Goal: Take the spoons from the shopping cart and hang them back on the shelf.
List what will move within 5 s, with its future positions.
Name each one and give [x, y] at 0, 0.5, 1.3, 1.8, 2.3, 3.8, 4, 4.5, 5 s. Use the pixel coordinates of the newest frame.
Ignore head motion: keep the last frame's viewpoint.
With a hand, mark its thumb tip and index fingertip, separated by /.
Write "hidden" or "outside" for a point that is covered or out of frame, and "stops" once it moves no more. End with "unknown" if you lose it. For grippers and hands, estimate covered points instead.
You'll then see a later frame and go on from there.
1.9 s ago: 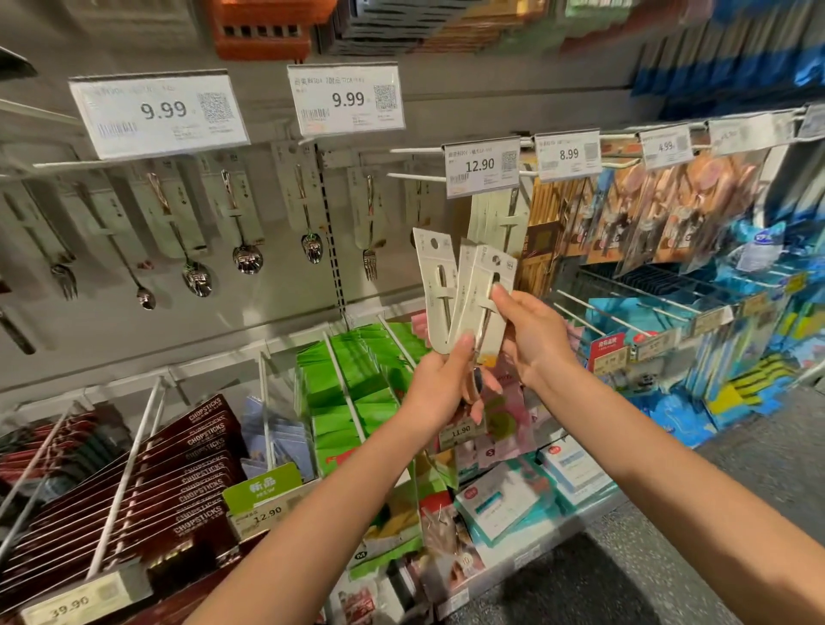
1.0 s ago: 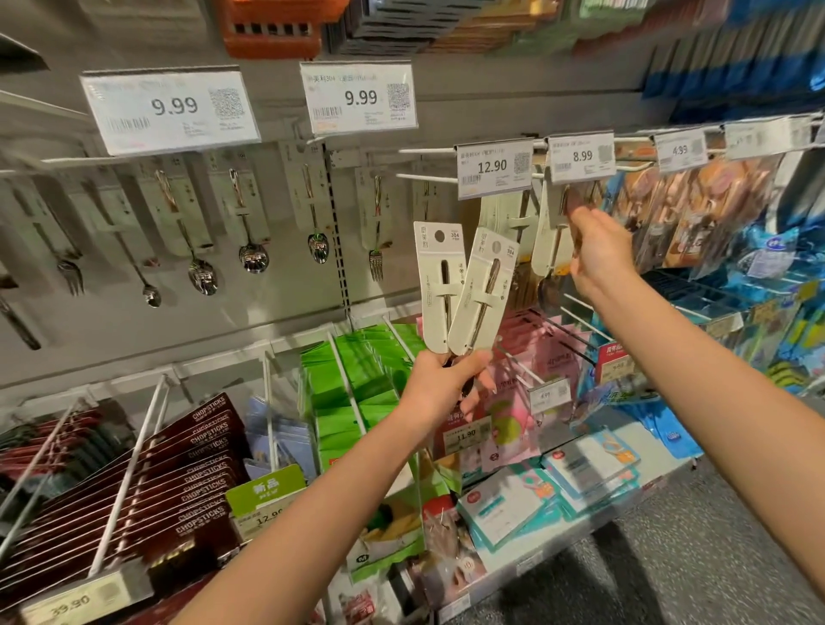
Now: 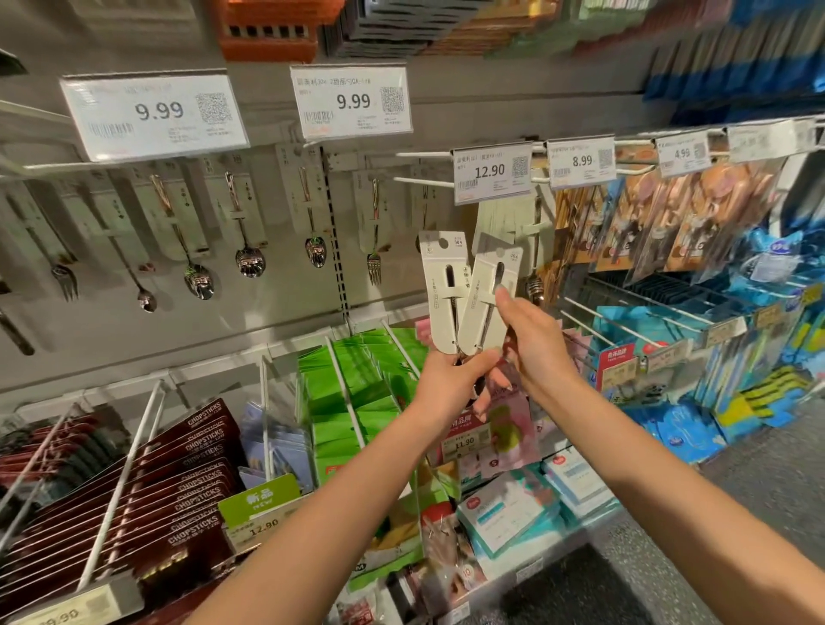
spoon on white card: [490, 303] [559, 245] [520, 234] hidden hidden hidden hidden hidden hidden
spoon on white card: [447, 294] [464, 286] [440, 293] [504, 291] [547, 245] hidden hidden hidden hidden
left hand: [494, 350]/[499, 373] [457, 312]/[505, 345] [437, 319]/[487, 351] [477, 354]/[500, 375] [464, 370]/[485, 381] outside outside unknown
right hand: [497, 289]/[479, 303] [579, 216]/[559, 252] [521, 276]/[533, 282] [511, 280]/[493, 282] [556, 233]/[549, 245] outside outside unknown

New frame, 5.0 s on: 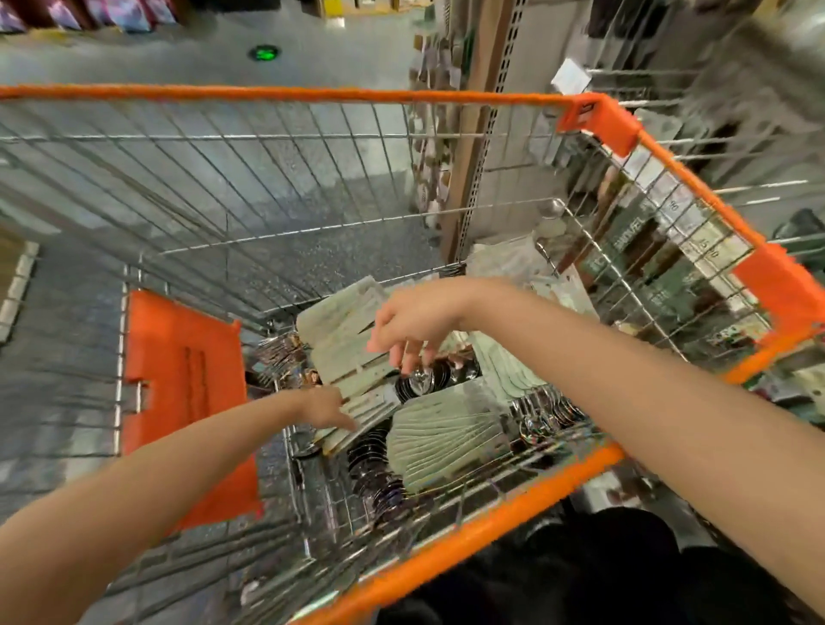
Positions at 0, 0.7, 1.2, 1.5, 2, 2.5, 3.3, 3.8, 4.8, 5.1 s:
spoon on white card: hidden hidden hidden hidden [358, 402] [411, 307] outside hidden hidden hidden
left hand: [361, 421]/[333, 416] [365, 422]/[341, 407] [343, 425]/[339, 407] [339, 417]/[338, 388] [320, 421]/[331, 396] [402, 331]/[399, 297] outside unknown
right hand: [364, 342]/[377, 345] [412, 362]/[426, 350] [415, 360]/[428, 343] [416, 355]/[431, 342] [429, 344]/[435, 338] [429, 300]/[461, 318] outside unknown

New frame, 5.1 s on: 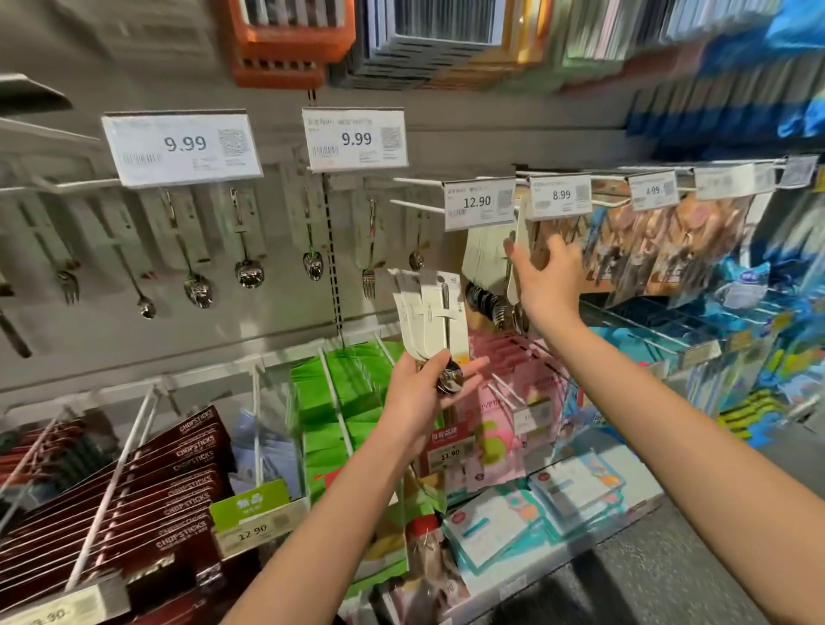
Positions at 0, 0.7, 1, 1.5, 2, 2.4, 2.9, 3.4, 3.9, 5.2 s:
spoon on white card: [446, 316] [451, 321] [486, 320] [535, 268] [513, 266] [512, 256] hidden hidden hidden hidden
spoon on white card: [427, 318] [430, 318] [458, 320] [465, 309] [460, 306] [471, 314] [529, 262] [503, 256] [503, 256] hidden
spoon on white card: [410, 318] [417, 316] [444, 318] [440, 305] [437, 303] [439, 309] [457, 312] [440, 307] [447, 313] [531, 266]
left hand: [447, 350]/[446, 334] [453, 357]/[453, 333] [475, 365]/[478, 350] [465, 346]/[469, 322] [458, 340]/[460, 318] [469, 354]/[469, 333] [461, 341]/[472, 337] [441, 337]/[451, 340] [443, 342]/[451, 331] [434, 355]/[445, 344]
right hand: [511, 239]/[527, 244] [461, 318]/[458, 328] [466, 329]/[479, 334] [532, 253]/[541, 255] [516, 248]/[533, 279] [481, 319]/[465, 333] [535, 263]/[524, 282] [511, 252]/[516, 268] [478, 306]/[459, 322] [535, 262]/[526, 270]

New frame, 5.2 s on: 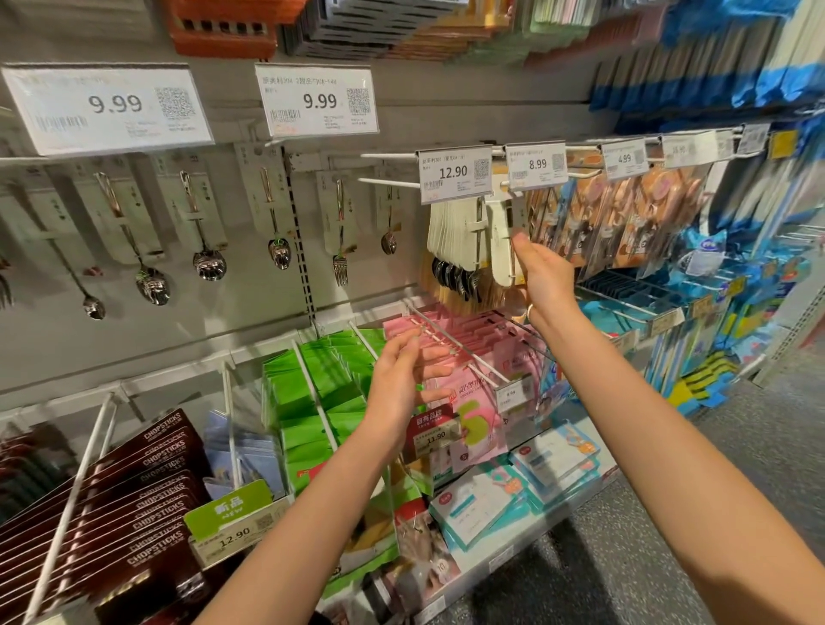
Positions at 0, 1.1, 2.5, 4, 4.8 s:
spoon on white card: [508, 241] [470, 233] stops
left hand: [416, 337]/[426, 325] [323, 379]/[327, 360] unknown
right hand: [512, 236]/[503, 245] [405, 330]/[413, 344] unknown

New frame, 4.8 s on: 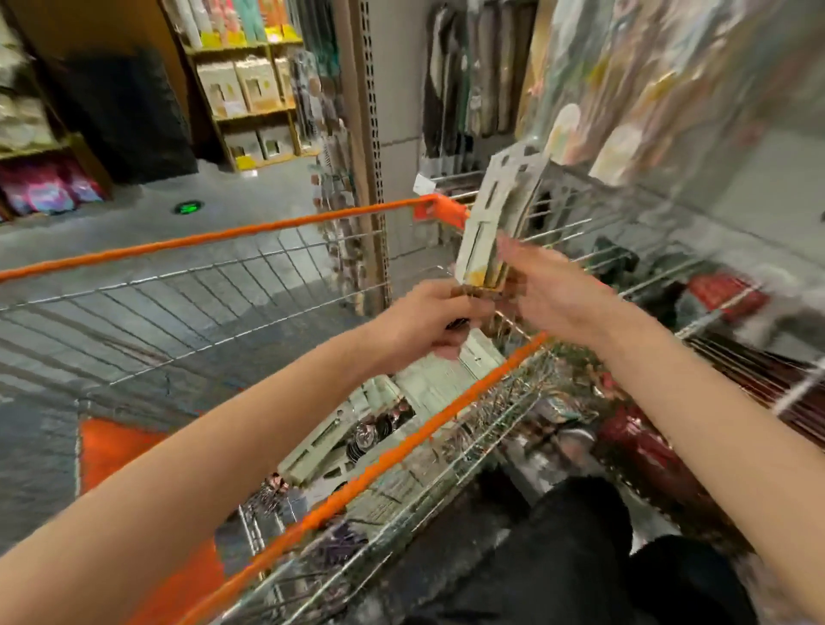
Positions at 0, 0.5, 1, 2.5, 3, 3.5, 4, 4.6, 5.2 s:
spoon on white card: [518, 213] outside hidden hidden hidden hidden hidden hidden hidden
spoon on white card: [499, 216] outside outside hidden hidden hidden hidden hidden hidden
spoon on white card: [481, 224] outside outside hidden hidden hidden hidden hidden hidden
left hand: [483, 310]/[483, 315] outside outside unknown
right hand: [492, 243]/[464, 257] outside unknown

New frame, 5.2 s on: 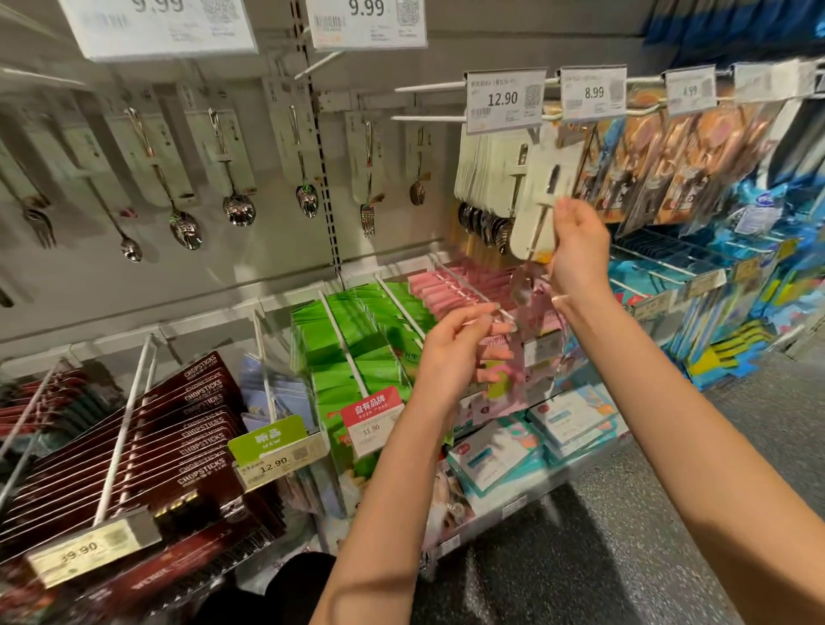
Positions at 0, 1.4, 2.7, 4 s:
spoon on white card: [545, 200] [522, 173] hidden hidden
left hand: [488, 319]/[500, 307] [386, 342]/[403, 337] unknown
right hand: [556, 201]/[541, 216] [457, 226]/[452, 247] unknown

